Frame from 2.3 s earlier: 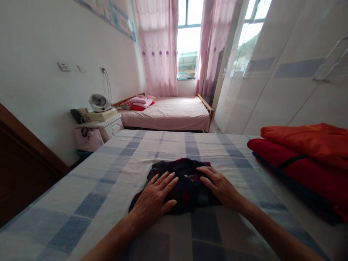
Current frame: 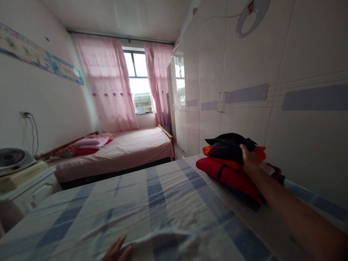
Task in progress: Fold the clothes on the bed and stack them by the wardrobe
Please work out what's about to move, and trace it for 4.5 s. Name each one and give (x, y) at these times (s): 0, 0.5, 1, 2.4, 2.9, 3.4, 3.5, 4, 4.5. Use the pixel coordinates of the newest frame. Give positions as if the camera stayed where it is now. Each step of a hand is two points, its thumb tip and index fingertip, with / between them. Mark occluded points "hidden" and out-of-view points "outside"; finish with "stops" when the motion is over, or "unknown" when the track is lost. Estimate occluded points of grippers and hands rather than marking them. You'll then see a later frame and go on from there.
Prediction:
right hand: (242, 143)/(240, 144) (190, 198)/(189, 184) outside/(170, 252) (213, 209)/(208, 202) stops

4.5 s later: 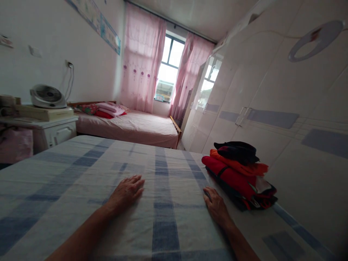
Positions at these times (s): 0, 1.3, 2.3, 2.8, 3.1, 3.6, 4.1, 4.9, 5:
dark plaid shirt: (237, 152) (232, 150) (196, 173) (165, 193) (166, 192) (157, 198) (135, 209) (69, 169) (60, 163)
right hand: (206, 195)/(203, 189) (229, 153)/(232, 144) (185, 177)/(183, 174) (183, 184)/(179, 181) stops

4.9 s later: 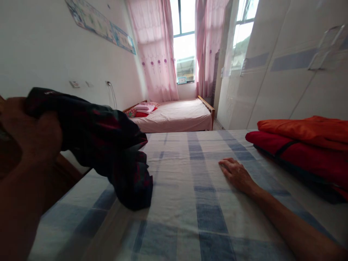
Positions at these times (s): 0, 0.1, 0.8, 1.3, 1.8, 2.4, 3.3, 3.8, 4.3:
dark plaid shirt: (119, 162) (113, 159) (110, 172) stops
orange garment: (307, 131) (307, 131) (307, 131) (310, 130) (252, 150) (182, 174) (177, 144) (166, 151) (108, 134)
right hand: (223, 167)/(219, 164) (222, 167)/(219, 164) (222, 168)/(218, 165) (317, 125)/(319, 123) unknown

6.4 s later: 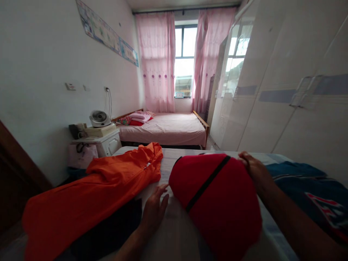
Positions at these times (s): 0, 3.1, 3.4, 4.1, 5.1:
red jacket with dark sleeves: hidden (112, 180) (132, 170) (143, 171) (101, 192)
left hand: (167, 195)/(170, 186) (136, 184)/(142, 170) (154, 181)/(157, 183) (163, 188)/(165, 172) (162, 197)/(163, 189)

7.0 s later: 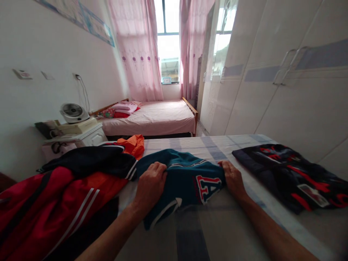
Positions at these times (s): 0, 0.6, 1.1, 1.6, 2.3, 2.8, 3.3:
teal varsity jacket: (182, 181) (144, 168) (91, 176) (56, 181) (35, 194) (44, 190) (15, 200)
left hand: (165, 170)/(166, 170) (126, 132)/(129, 131) unknown
right hand: (224, 162)/(218, 165) (220, 165)/(217, 164) (218, 169)/(217, 165) stops

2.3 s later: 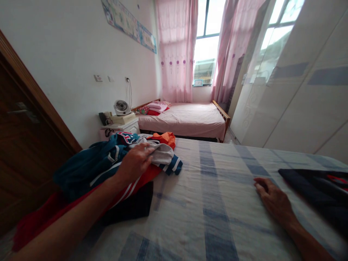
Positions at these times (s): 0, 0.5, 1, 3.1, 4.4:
teal varsity jacket: (109, 161) (112, 160) (99, 162) stops
black jacket with red 87 print: (321, 192) (321, 192) (321, 192) (231, 205) hidden
left hand: (151, 157)/(154, 150) (163, 151)/(164, 147) (177, 170)/(179, 163) (174, 179)/(178, 173) unknown
right hand: (256, 184)/(254, 180) (256, 184)/(253, 180) (256, 184)/(252, 180) (269, 194)/(265, 193) (275, 196)/(267, 193)

